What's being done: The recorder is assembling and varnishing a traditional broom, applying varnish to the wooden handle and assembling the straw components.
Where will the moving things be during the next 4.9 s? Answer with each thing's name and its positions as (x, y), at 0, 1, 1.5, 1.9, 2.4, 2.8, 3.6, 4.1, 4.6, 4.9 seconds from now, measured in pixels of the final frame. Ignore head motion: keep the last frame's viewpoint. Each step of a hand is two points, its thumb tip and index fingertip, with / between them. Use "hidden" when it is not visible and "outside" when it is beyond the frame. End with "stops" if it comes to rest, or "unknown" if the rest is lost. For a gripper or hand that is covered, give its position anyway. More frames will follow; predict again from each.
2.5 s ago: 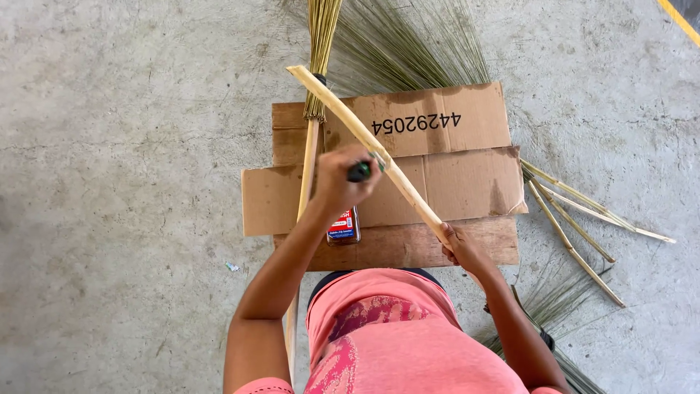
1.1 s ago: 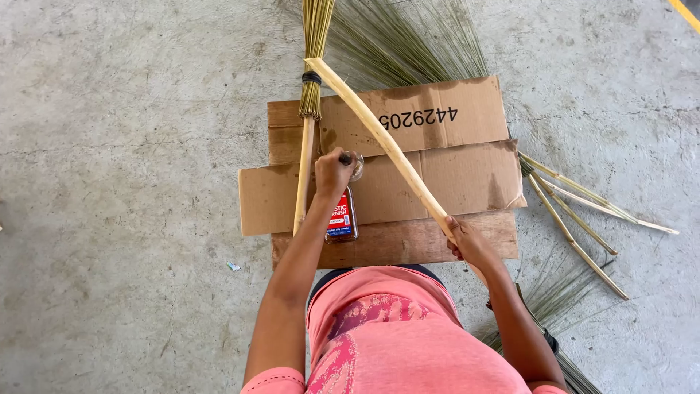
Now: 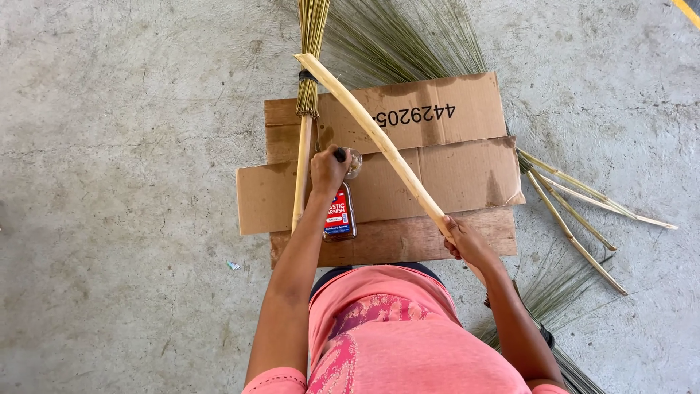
straw broom with curved wooden handle: (432, 210) (423, 210) (421, 211) (421, 206) (421, 181) (418, 170) (419, 177) (415, 172) (411, 177) (412, 179)
green and black paintbrush: (342, 156) (355, 149) (364, 153) (363, 165) (345, 136) (343, 133) (330, 134) (363, 155) (373, 142) (390, 150)
left hand: (347, 150)/(341, 157) (366, 133)/(359, 143) (372, 141)/(364, 151) (369, 150)/(362, 161) (360, 129)/(347, 139) (359, 128)/(349, 132) (347, 123)/(337, 134) (372, 137)/(364, 144) (386, 141)/(380, 141) (395, 144)/(391, 147)
right hand: (448, 217)/(441, 233) (433, 215)/(435, 227) (427, 219)/(435, 225) (432, 209)/(433, 223) (431, 182)/(427, 199) (430, 171)/(426, 190) (432, 175)/(425, 197) (422, 179)/(418, 190) (414, 185)/(422, 188) (414, 185)/(422, 189)

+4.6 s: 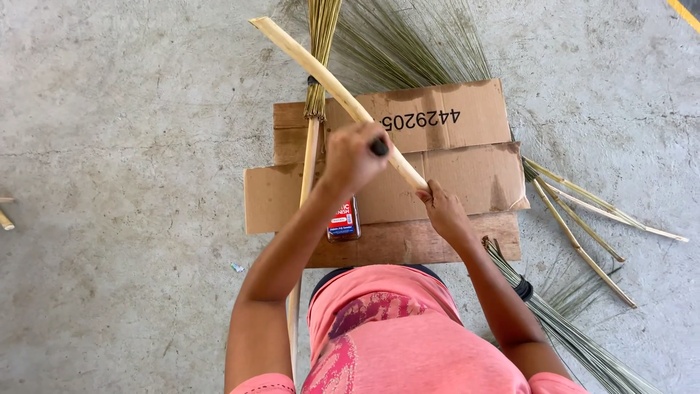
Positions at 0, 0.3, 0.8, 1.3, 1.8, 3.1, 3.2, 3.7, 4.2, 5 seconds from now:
green and black paintbrush: (377, 146) (394, 154) (371, 133) (340, 109) (344, 118) (378, 176) (372, 169) (345, 141) (379, 165) (369, 151)
left hand: (391, 144)/(385, 145) (400, 148)/(395, 151) (381, 128)/(375, 129) (348, 93)/(340, 103) (349, 99)/(343, 109) (389, 162)/(380, 168) (386, 161)/(378, 166) (358, 145)/(350, 138) (385, 168)/(384, 164) (376, 150)/(375, 152)
right hand: (419, 190)/(427, 192) (418, 189)/(427, 194) (420, 190)/(429, 196) (418, 191)/(416, 200) (417, 196)/(423, 200) (426, 188)/(423, 209) (423, 190)/(422, 210) (425, 198)/(426, 203) (435, 193)/(423, 210) (428, 198)/(415, 209)

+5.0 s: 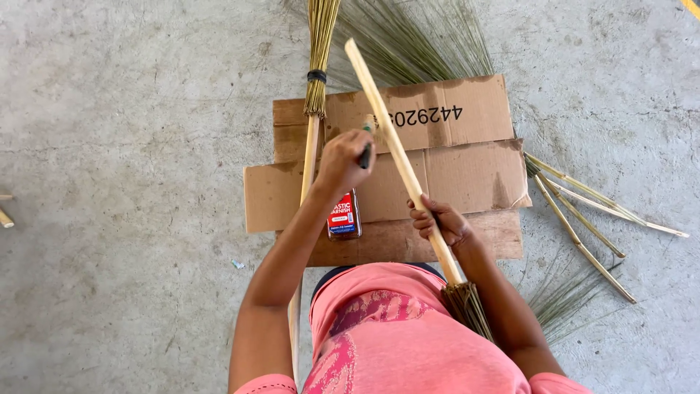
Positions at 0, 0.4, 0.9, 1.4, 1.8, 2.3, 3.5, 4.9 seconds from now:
straw broom with curved wooden handle: (415, 190) (408, 193) (397, 195) (407, 190) (411, 188) (409, 190) (402, 184) (404, 187)
green and black paintbrush: (366, 147) (363, 138) (367, 100) (336, 115) (348, 159) (350, 155) (369, 112) (384, 113)
left hand: (374, 146)/(373, 148) (375, 137)/(366, 140) (375, 104)/(367, 106) (343, 106)/(339, 116) (356, 159)/(346, 158) (357, 154)/(349, 153) (383, 108)/(370, 117) (399, 116)/(387, 110)
right hand: (426, 195)/(413, 206) (417, 202)/(405, 207) (399, 215)/(398, 197) (411, 200)/(401, 192) (417, 194)/(404, 189) (424, 192)/(407, 199) (410, 183)/(396, 171) (405, 183)/(397, 168)

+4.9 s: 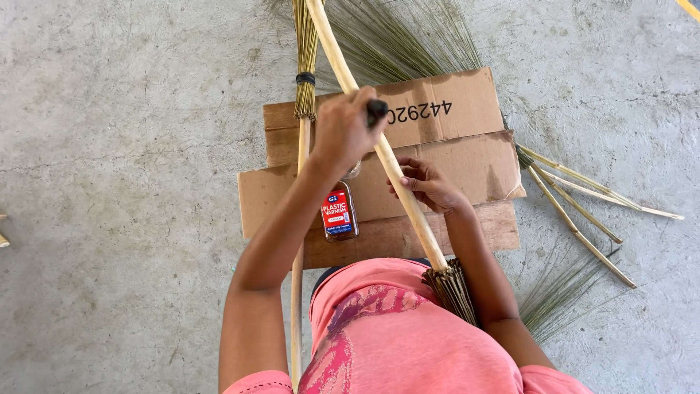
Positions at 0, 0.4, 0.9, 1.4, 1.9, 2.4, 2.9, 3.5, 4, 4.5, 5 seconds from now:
straw broom with curved wooden handle: (399, 184) (398, 179) (409, 170) (403, 177) (394, 179) (401, 175) (412, 167) (401, 171) stops
green and black paintbrush: (374, 111) (366, 108) (351, 147) (384, 150) (379, 129) (358, 125) (324, 130) (345, 168) stops
left hand: (390, 113)/(378, 108) (383, 106)/(370, 105) (362, 141)/(359, 147) (397, 149)/(390, 144) (392, 127)/(382, 117) (374, 112)/(361, 120) (334, 129)/(331, 127) (349, 170)/(353, 170) (351, 165)/(348, 165) (349, 164)/(345, 166) (350, 165)/(347, 161)
right hand: (400, 180)/(392, 165) (397, 190)/(392, 162) (415, 174)/(404, 163) (397, 188)/(397, 166) (391, 193)/(396, 166) (407, 180)/(399, 163) (427, 171)/(415, 156) (414, 164)/(397, 162) (411, 175)/(396, 174) stops

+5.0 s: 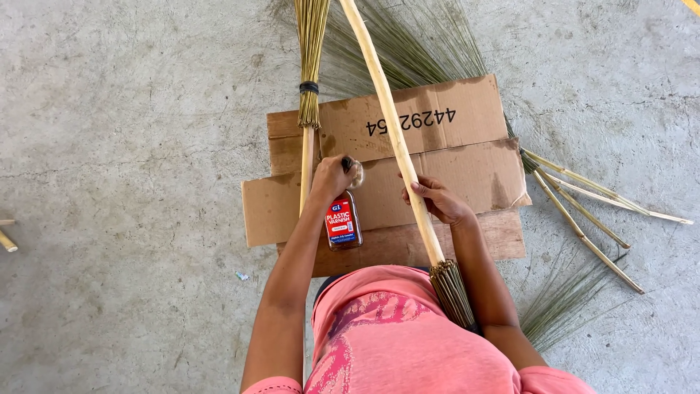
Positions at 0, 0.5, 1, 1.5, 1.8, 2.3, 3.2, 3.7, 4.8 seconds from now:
straw broom with curved wooden handle: (409, 176) (409, 174) (397, 178) (394, 182) (392, 181) (405, 173) (404, 152) (405, 142) (401, 142)
green and black paintbrush: (348, 165) (321, 137) (372, 105) (396, 112) (385, 101) (352, 109) (358, 110) (360, 103) (335, 105)
left hand: (354, 168)/(351, 164) (328, 129)/(325, 136) (387, 104)/(372, 110) (404, 115)/(393, 107) (392, 103)/(379, 98) (369, 99)/(358, 109) (367, 93)/(361, 104) (380, 97)/(369, 104) (342, 91)/(339, 98)
right hand: (413, 180)/(402, 174) (409, 183)/(401, 175) (398, 191)/(390, 182) (391, 197)/(384, 180) (390, 205)/(392, 176) (420, 179)/(402, 176) (417, 145)/(399, 150) (415, 131)/(397, 136) (412, 129)/(388, 133)

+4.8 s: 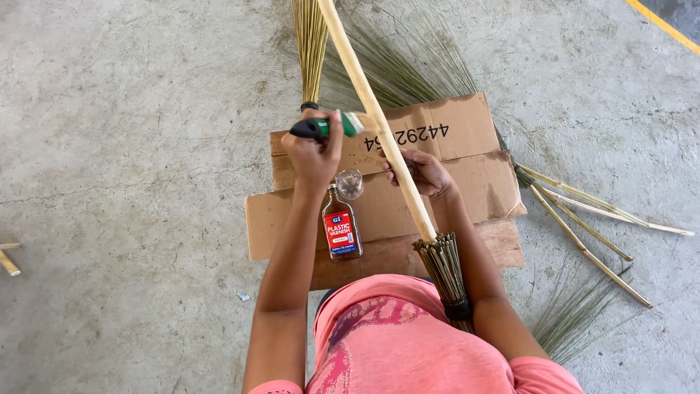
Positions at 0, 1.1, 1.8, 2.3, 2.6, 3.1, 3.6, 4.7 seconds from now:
straw broom with curved wooden handle: (396, 161) (392, 172) (387, 169) (390, 173) (391, 170) (402, 168) (407, 166) (392, 178)
green and black paintbrush: (331, 127) (402, 122) (330, 100) (349, 136) (347, 136) (336, 123) (336, 136) (352, 158)
left hand: (337, 114)/(335, 121) (408, 121)/(401, 107) (346, 91)/(338, 101) (361, 126)/(355, 135) (365, 119)/(355, 125) (348, 127)/(346, 117) (339, 145)/(338, 133) (360, 156)/(359, 155)
right hand: (405, 148)/(383, 153) (400, 166)/(383, 159) (388, 179)/(383, 171) (402, 176)/(387, 164) (402, 172)/(386, 160) (407, 172)/(396, 162) (417, 166)/(397, 168) (389, 207)/(389, 192)

